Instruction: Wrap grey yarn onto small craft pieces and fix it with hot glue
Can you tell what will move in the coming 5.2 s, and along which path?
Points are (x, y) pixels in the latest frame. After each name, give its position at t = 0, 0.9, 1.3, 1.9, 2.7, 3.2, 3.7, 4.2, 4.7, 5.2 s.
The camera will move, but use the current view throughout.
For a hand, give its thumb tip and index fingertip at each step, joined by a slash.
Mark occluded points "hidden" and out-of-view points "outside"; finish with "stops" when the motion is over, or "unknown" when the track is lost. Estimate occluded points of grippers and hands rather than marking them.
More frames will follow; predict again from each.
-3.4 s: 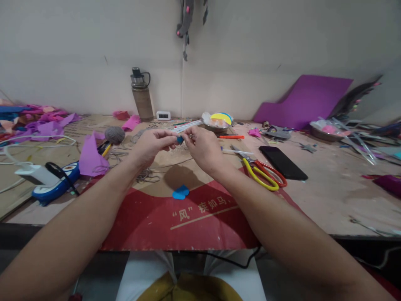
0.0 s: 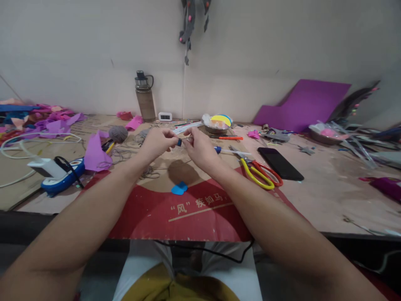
small blue craft piece: (179, 142) (182, 144) (179, 139) (179, 137) (175, 129) (165, 124) (159, 125) (166, 130) stops
blue hot glue gun: (217, 150) (217, 150) (217, 150) (217, 150) (217, 150) (217, 150) (203, 141) (198, 124) (185, 127) (182, 130)
grey yarn strand: (173, 159) (177, 160) (174, 157) (177, 155) (174, 146) (170, 150) (165, 150) (164, 153) stops
left hand: (177, 141)/(178, 142) (183, 143)/(182, 144) (178, 138)/(178, 139) (177, 136)/(177, 137) (174, 127)/(173, 128) (162, 122)/(162, 123) (159, 123)/(159, 125) (165, 128)/(164, 130) stops
right hand: (185, 140)/(183, 136) (184, 138)/(183, 140) (185, 138)/(184, 140) (183, 137)/(184, 138) (176, 151)/(172, 155) (208, 142)/(213, 149) (209, 150)/(209, 150) (197, 139)/(198, 132) (190, 142)/(190, 133) (188, 144)/(188, 132)

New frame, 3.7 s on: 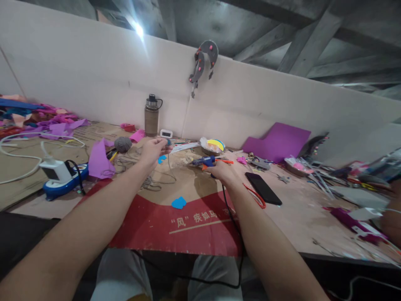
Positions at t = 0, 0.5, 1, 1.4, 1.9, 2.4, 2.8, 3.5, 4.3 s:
small blue craft piece: (168, 142) (172, 147) (173, 147) (174, 148) (175, 149) (175, 148) (175, 149) (173, 146) (182, 150)
blue hot glue gun: (207, 161) (209, 148) (201, 150) (198, 152) (197, 153) (196, 153) (196, 153) hidden hidden
left hand: (168, 140)/(168, 142) (171, 145)/(171, 146) (172, 145)/(172, 147) (173, 145)/(172, 147) (175, 146)/(173, 148) (174, 145)/(173, 147) (175, 145)/(173, 148) (172, 144)/(171, 146) (180, 149)/(181, 149)
right hand: (207, 169)/(208, 169) (199, 158)/(201, 152) (194, 160)/(194, 152) stops

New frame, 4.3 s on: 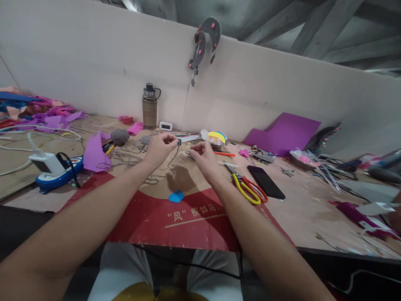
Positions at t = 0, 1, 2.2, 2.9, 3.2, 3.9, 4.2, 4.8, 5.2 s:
small blue craft piece: (179, 142) (185, 144) (185, 146) (184, 147) (186, 146) (187, 150) (185, 147) (189, 150) (188, 152)
grey yarn strand: (171, 161) (179, 169) (180, 170) (181, 169) stops
left hand: (177, 141)/(178, 142) (185, 143)/(186, 142) (185, 144)/(185, 145) (185, 144)/(184, 146) (187, 144)/(186, 146) (186, 151)/(188, 151) (184, 147)/(183, 147) (188, 149)/(188, 151) (188, 152)/(187, 153)
right hand: (191, 149)/(195, 148) (188, 143)/(187, 147) (187, 144)/(185, 150) (187, 145)/(187, 151) (190, 144)/(188, 146) (189, 149)/(188, 152) (189, 150)/(192, 145) (192, 147)/(190, 150) (190, 149)/(190, 153)

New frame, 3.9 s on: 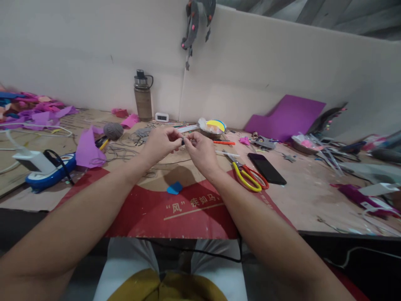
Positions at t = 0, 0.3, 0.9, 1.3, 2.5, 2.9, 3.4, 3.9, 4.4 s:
small blue craft piece: (183, 140) (180, 138) (185, 141) (184, 143) (152, 114) (159, 117) (163, 122) (165, 123) (166, 123)
blue hot glue gun: hidden (209, 146) (209, 146) (209, 146) (209, 146) (202, 148) (196, 125) (190, 128) (190, 127)
grey yarn strand: (179, 162) (178, 163) (180, 163) (180, 163) (165, 145) (164, 147) stops
left hand: (182, 141)/(183, 141) (179, 137)/(179, 138) (184, 140)/(184, 141) (184, 142)/(183, 144) (148, 113)/(151, 114) (155, 118)/(157, 118) (160, 122)/(161, 123) (164, 122)/(164, 123) (166, 123)/(166, 123)
right hand: (184, 139)/(184, 142) (185, 141)/(188, 134) (188, 137)/(186, 141) (186, 139)/(186, 143) (200, 139)/(202, 146) (201, 155)/(203, 157) (192, 140)/(192, 130) (190, 145)/(187, 136) (188, 143)/(188, 135)

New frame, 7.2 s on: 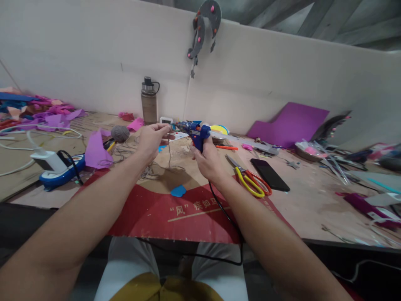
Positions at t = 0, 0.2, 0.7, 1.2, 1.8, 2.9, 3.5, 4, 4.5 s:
small blue craft piece: (173, 126) (170, 126) (173, 130) (182, 134) (185, 136) (188, 140) (187, 144) (188, 147) (187, 144)
blue hot glue gun: (197, 132) (202, 133) (206, 147) (221, 156) stops
grey yarn strand: (170, 152) (169, 152) (173, 154) (179, 157) (191, 164) (192, 165) (190, 167) (189, 169) (192, 168)
left hand: (172, 126)/(171, 127) (169, 126)/(169, 127) (171, 130)/(171, 131) (178, 134)/(178, 134) (185, 135)/(182, 135) (188, 139)/(190, 139) (187, 145)/(186, 146) (189, 148)/(187, 149) (188, 144)/(187, 144)
right hand: (192, 146)/(193, 137) (196, 144)/(197, 138) (201, 153)/(206, 153) (182, 143)/(190, 136) (190, 137)/(190, 141) (192, 137)/(189, 139) (190, 142)/(188, 144) (190, 144)/(187, 147) (190, 144)/(189, 143)

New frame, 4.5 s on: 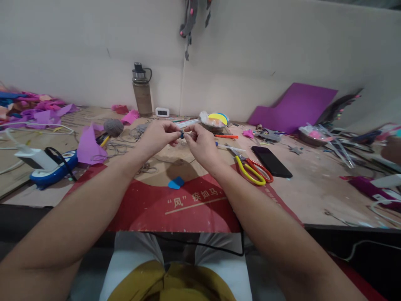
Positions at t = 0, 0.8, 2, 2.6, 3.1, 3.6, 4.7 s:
small blue craft piece: (182, 135) (183, 138) (183, 131) (182, 130) (175, 122) (168, 118) (164, 117)
blue hot glue gun: (217, 144) (217, 144) (217, 144) (217, 144) (217, 144) (204, 142) (189, 117)
grey yarn strand: (189, 159) (189, 160) (192, 158) (192, 157) (177, 141) (175, 141) (171, 145)
left hand: (183, 134)/(182, 134) (182, 139)/(181, 140) (182, 130)/(181, 131) (181, 130)/(179, 130) (172, 121)/(172, 121) (166, 119)/(166, 118) (162, 119)/(161, 119)
right hand: (185, 135)/(184, 133) (185, 135)/(185, 135) (188, 132)/(187, 135) (186, 132)/(186, 134) (180, 143)/(176, 151) (205, 150)/(205, 149) (191, 134)/(189, 121)

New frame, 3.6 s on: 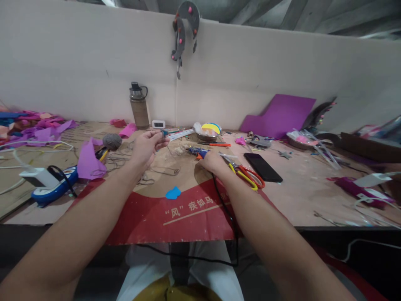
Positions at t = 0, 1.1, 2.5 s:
blue hot glue gun: (199, 153) (185, 135) (185, 134)
right hand: (201, 159)/(201, 159) (186, 147)/(184, 135) (187, 146)/(186, 133)

